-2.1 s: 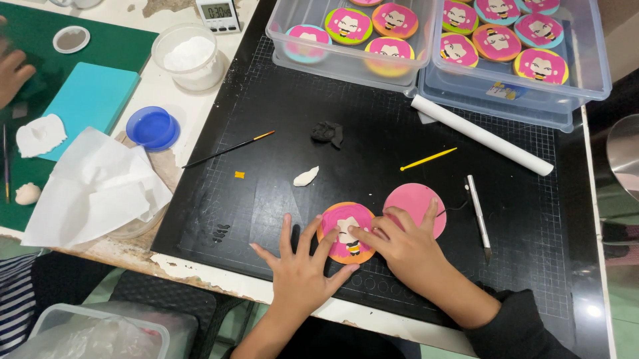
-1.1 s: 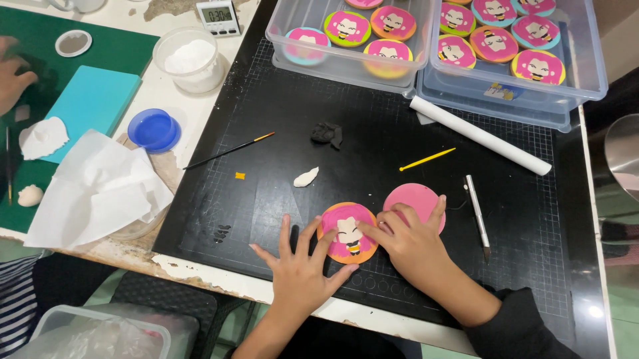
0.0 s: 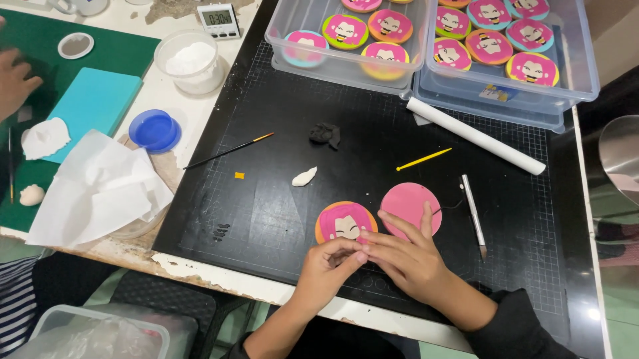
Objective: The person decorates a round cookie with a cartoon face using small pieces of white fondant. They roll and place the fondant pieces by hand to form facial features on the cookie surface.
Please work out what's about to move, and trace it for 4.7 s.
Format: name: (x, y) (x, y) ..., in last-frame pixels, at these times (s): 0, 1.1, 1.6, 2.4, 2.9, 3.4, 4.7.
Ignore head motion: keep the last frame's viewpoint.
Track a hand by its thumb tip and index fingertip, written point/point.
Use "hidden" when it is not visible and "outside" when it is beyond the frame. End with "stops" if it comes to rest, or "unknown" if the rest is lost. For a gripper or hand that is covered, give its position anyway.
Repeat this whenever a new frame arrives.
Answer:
tiny white fondant piece: hidden hidden hidden (344, 259) (342, 260) (355, 246) hidden
left hand: (365, 255)/(368, 252) (303, 212)/(336, 188) (307, 211)/(340, 188) (319, 211)/(349, 195) (326, 214)/(351, 202) (354, 254)/(358, 253) (253, 216)/(270, 228)
right hand: (372, 250)/(363, 245) (374, 315)/(347, 271) (378, 310)/(348, 268) (354, 260)/(347, 257) (350, 257)/(347, 260) (359, 250)/(358, 254) (306, 183)/(306, 182)

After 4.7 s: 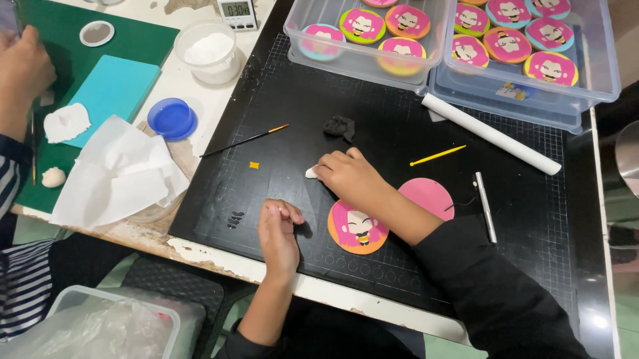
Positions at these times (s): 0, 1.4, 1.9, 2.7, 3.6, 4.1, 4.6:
left hand: (269, 205)/(285, 217) (327, 200)/(362, 186) (316, 201)/(349, 179) (316, 201)/(349, 177) (320, 200)/(353, 179) (333, 201)/(362, 183) (356, 215)/(375, 208)
right hand: (320, 174)/(320, 174) (363, 256)/(356, 248) (380, 293)/(358, 251) (381, 301)/(359, 254) (376, 285)/(358, 244) (366, 249)/(361, 245) (374, 244)/(372, 243)

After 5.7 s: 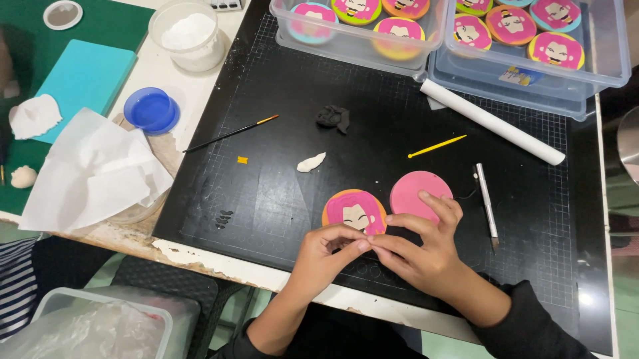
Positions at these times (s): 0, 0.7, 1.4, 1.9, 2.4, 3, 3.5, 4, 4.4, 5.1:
tiny white fondant piece: (369, 237) (365, 238) hidden hidden hidden hidden hidden hidden hidden (349, 253)
left hand: (368, 244)/(370, 242) (366, 243)/(366, 239) (254, 211)/(276, 225) (273, 206)/(278, 209) (329, 217)/(341, 218) (314, 198)/(349, 183) (308, 202)/(338, 184) (304, 203)/(334, 186) (300, 203)/(328, 186) (316, 202)/(345, 186)
right hand: (375, 238)/(372, 242) (366, 238)/(371, 240) (321, 165)/(321, 163) (316, 163)/(318, 159) (346, 227)/(335, 218) (362, 265)/(346, 249) (368, 296)/(346, 254) (367, 290)/(345, 256) (374, 297)/(347, 260) (365, 250)/(354, 244)

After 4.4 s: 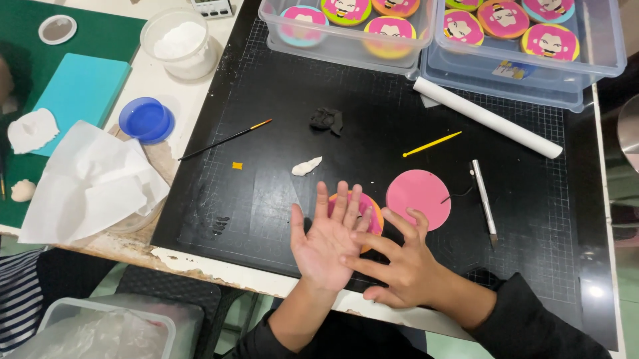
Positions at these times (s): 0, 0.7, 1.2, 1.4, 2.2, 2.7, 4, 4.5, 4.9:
tiny white fondant piece: hidden (345, 254) (346, 256) (349, 253) (342, 223) hidden hidden hidden hidden
left hand: (294, 206)/(321, 188) (311, 204)/(339, 188) (313, 207)/(343, 193) (307, 210)/(335, 194) (296, 225)/(303, 213) (295, 222)/(302, 211) (293, 223)/(301, 212) (293, 223)/(301, 212) (308, 221)/(313, 207)
right hand: (370, 298)/(343, 262) (361, 250)/(350, 245) (351, 253)/(349, 252) (354, 252)/(353, 248) (354, 228)/(352, 225) (366, 228)/(350, 228) (377, 220)/(353, 223) stops

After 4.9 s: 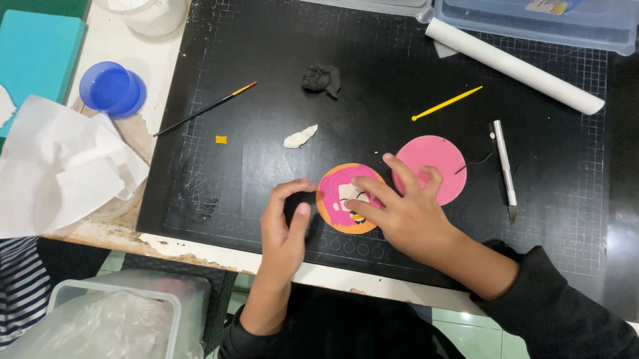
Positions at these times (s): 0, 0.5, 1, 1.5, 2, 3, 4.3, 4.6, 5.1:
tiny white fondant piece: hidden hidden hidden (347, 207) (345, 207) hidden hidden (339, 244) hidden
left hand: (302, 204)/(308, 187) (322, 213)/(328, 181) (343, 234)/(336, 180) (358, 241)/(338, 179) (360, 240)/(337, 178) (312, 213)/(307, 189) (304, 191)/(334, 178) (303, 190)/(329, 184) (298, 189)/(323, 184)
right hand: (381, 199)/(353, 204) (377, 201)/(351, 204) (381, 200)/(353, 203) (364, 203)/(356, 199) (355, 201)/(354, 200) (383, 203)/(376, 200) (340, 240)/(339, 233) (350, 243)/(335, 235) (354, 269)/(336, 248)

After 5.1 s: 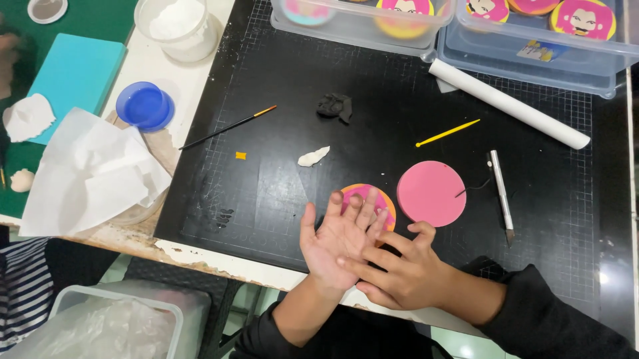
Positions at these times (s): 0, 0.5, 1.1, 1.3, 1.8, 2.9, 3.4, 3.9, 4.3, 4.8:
left hand: (310, 204)/(335, 200) (311, 204)/(338, 200) (307, 202)/(337, 194) (307, 201)/(337, 192) (306, 201)/(335, 189) (307, 201)/(336, 191) (311, 200)/(340, 190) stops
right hand: (360, 281)/(344, 261) (358, 278)/(347, 247) (364, 285)/(350, 251) (364, 287)/(348, 254) (370, 292)/(351, 256) (368, 286)/(353, 252) (373, 251)/(357, 241) (374, 257)/(349, 249) (367, 265)/(349, 255) (360, 249)/(353, 242)

